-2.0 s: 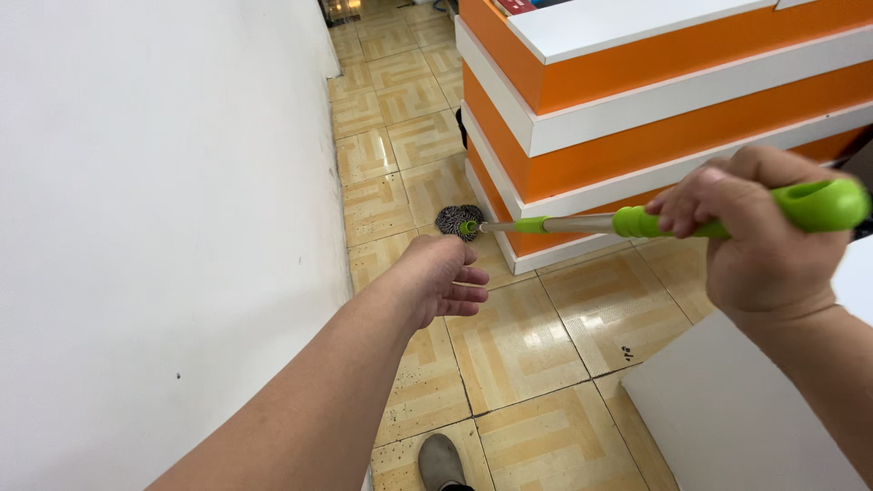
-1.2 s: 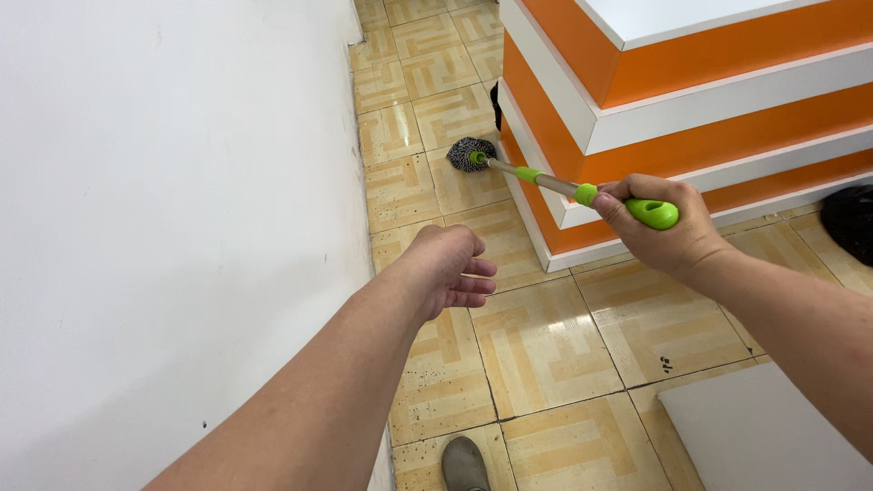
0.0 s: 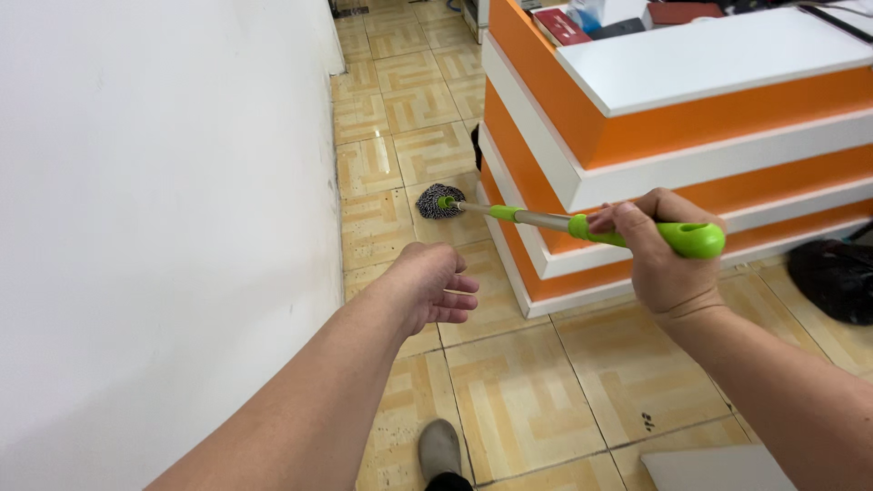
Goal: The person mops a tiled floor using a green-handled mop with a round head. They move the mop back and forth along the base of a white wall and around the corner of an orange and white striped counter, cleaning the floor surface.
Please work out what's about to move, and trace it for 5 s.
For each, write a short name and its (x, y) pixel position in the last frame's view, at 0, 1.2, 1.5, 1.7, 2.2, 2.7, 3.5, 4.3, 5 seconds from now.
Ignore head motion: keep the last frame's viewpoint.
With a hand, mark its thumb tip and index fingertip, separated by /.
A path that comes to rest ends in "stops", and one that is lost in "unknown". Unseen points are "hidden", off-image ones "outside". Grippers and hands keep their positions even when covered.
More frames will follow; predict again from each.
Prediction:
green-handled mop with round head: (503, 213) (450, 120) (424, 118) (438, 132) (501, 212) (422, 211) (436, 220) (445, 195) (519, 275)
left hand: (457, 260)/(459, 266) (432, 187)/(436, 198) (414, 194)/(417, 204) (423, 206)/(423, 214) (485, 258)/(488, 267) (429, 244)/(431, 249) (435, 269)/(438, 276) (453, 248)/(431, 227) (567, 271)/(552, 262)
right hand: (623, 203)/(616, 227) (572, 63)/(577, 68) (480, 124)/(482, 129) (510, 130)/(509, 137) (735, 158)/(735, 185) (476, 231)/(478, 242) (583, 190)/(586, 218) (570, 159)/(568, 172) (821, 154)/(800, 204)

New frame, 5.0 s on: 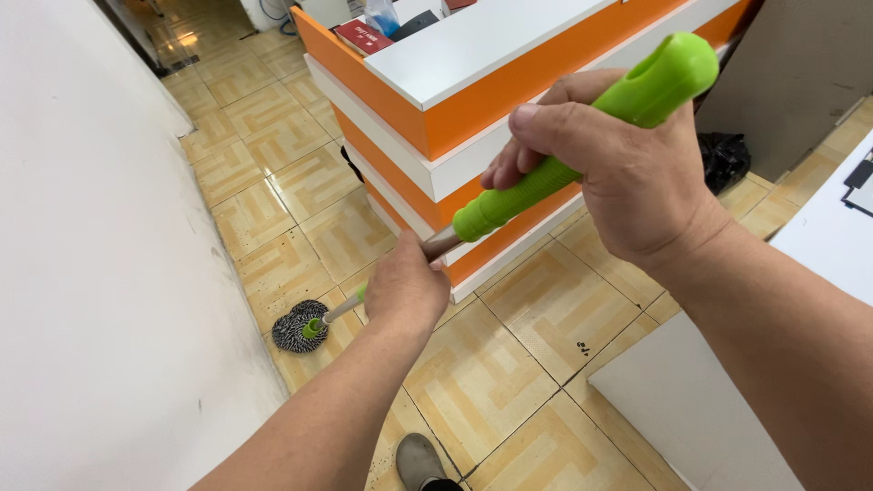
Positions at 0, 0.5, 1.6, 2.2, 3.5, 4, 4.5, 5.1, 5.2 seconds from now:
green-handled mop with round head: (371, 291) (357, 217) (260, 203) (297, 226) (338, 235) (305, 204) (238, 266) (243, 338) (254, 343)
left hand: (436, 260)/(422, 257) (425, 214)/(434, 210) (285, 244)/(274, 238) (293, 268)/(303, 265) (313, 291)/(318, 267) (341, 184)/(339, 200) (87, 191)/(94, 220) outside outside
right hand: (528, 115)/(532, 161) (492, 48)/(486, 76) (347, 188)/(343, 193) (357, 190)/(367, 200) (392, 238)/(403, 247) (316, 263)/(295, 166) (356, 300)/(335, 265) (253, 354)/(273, 330) (266, 357)/(285, 334)

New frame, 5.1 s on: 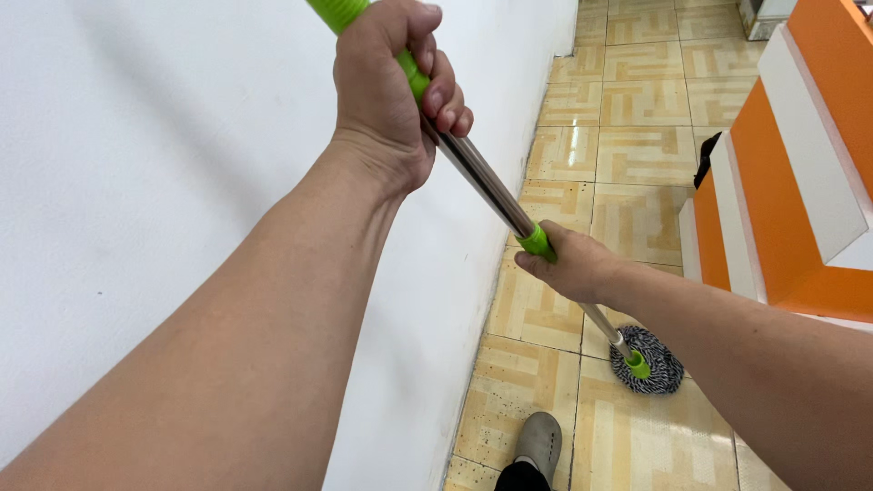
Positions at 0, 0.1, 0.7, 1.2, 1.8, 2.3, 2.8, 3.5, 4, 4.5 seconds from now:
green-handled mop with round head: (537, 243) (540, 253) (666, 305) outside outside outside outside outside outside outside
left hand: (426, 19)/(411, 59) (425, 34)/(411, 75) (579, 125)/(575, 141) outside outside outside outside outside outside outside
right hand: (514, 259)/(533, 254) (518, 269)/(538, 264) (644, 325)/(665, 321) outside outside outside outside unknown

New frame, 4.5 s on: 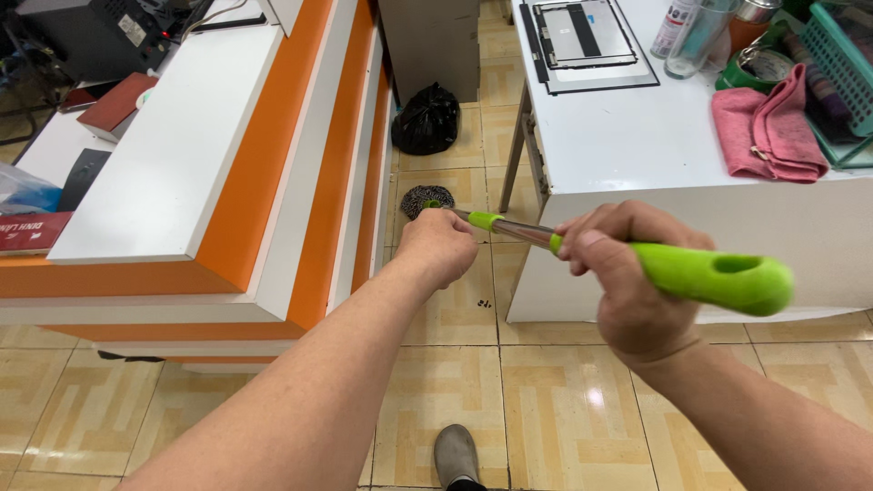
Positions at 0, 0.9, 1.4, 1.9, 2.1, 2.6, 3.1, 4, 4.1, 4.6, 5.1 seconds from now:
green-handled mop with round head: (483, 220) (470, 233) (438, 186) (423, 187) (430, 184) (456, 224) (486, 187) (497, 201) (493, 207) (601, 269) (496, 202)
left hand: (460, 244)/(470, 240) (437, 261)/(447, 255) (417, 263)/(427, 252) (409, 256)/(420, 248) (406, 256)/(420, 246) (407, 262)/(421, 249) (418, 265)/(433, 259) (468, 258)/(478, 251) (468, 260)/(477, 254) (520, 276)/(527, 263) (496, 264)/(496, 256)
right hand: (594, 233)/(583, 259) (595, 235)/(585, 277) (486, 220)/(487, 226) (477, 215)/(479, 234) (473, 226)/(474, 227) (535, 218)/(540, 258) (524, 202)/(529, 209) (548, 223)/(548, 234) (541, 243)/(545, 254) (850, 211)/(840, 279) (537, 232)/(537, 235)

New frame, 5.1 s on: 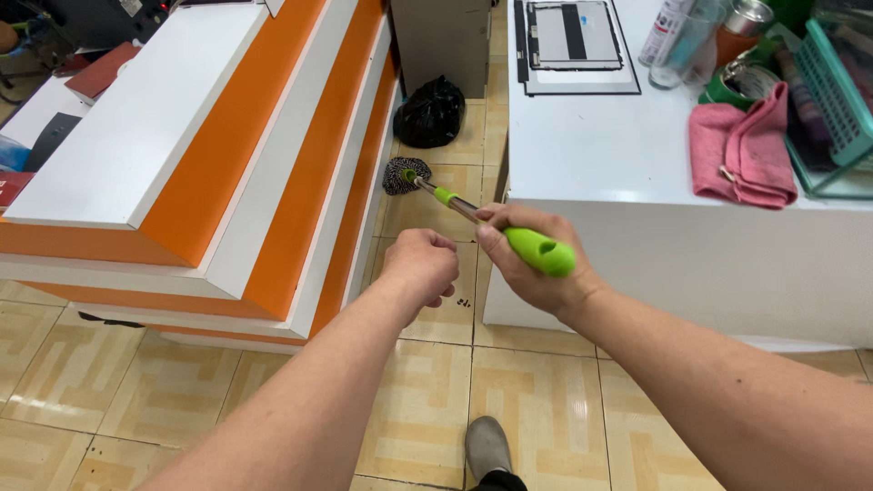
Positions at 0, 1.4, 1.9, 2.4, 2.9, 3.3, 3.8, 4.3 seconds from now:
green-handled mop with round head: (445, 196) (657, 335) (637, 345) (560, 235) (379, 224) (290, 259) (277, 309) (398, 189)
left hand: (450, 262)/(455, 253) (692, 297)/(665, 295) (642, 286)/(636, 282) (536, 244)/(516, 232) (356, 209)/(372, 209) (115, 320)/(119, 326) (20, 412)/(27, 414) (306, 208)/(299, 219)
right hand: (483, 231)/(486, 235) outside outside (674, 235)/(667, 241) (386, 262)/(358, 180) (427, 312)/(423, 306) (434, 303)/(427, 299) (472, 268)/(466, 267)

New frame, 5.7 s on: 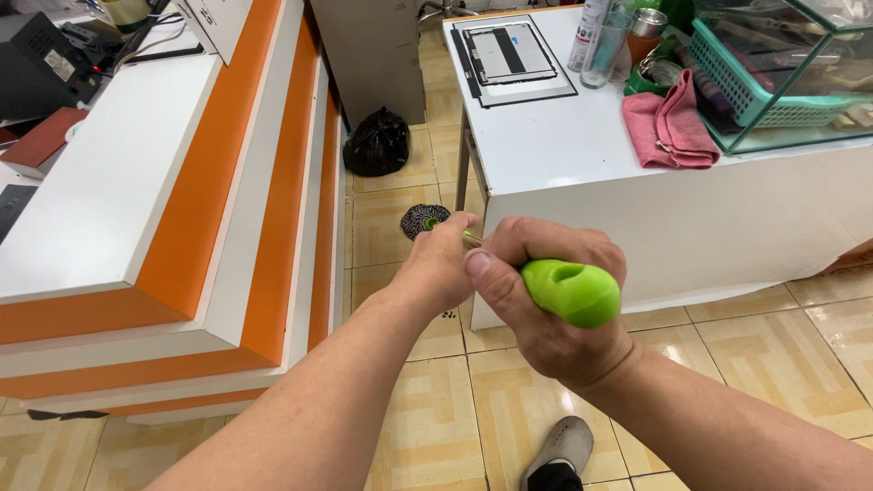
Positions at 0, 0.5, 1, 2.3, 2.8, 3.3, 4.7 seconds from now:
green-handled mop with round head: (464, 237) (474, 192) (484, 228) (449, 273) (439, 223) (463, 265) (442, 223)
left hand: (488, 265)/(475, 217) (463, 253)/(454, 213) (469, 260)/(464, 226) (436, 296)/(431, 263) (437, 296)/(428, 259) (443, 288)/(434, 256) (438, 307)/(433, 276)
right hand: (474, 250)/(499, 280) (498, 241)/(505, 229) (570, 245)/(560, 247) (533, 322)/(551, 355) (477, 270)/(484, 266) (628, 199)/(634, 244) (512, 217)/(513, 233)

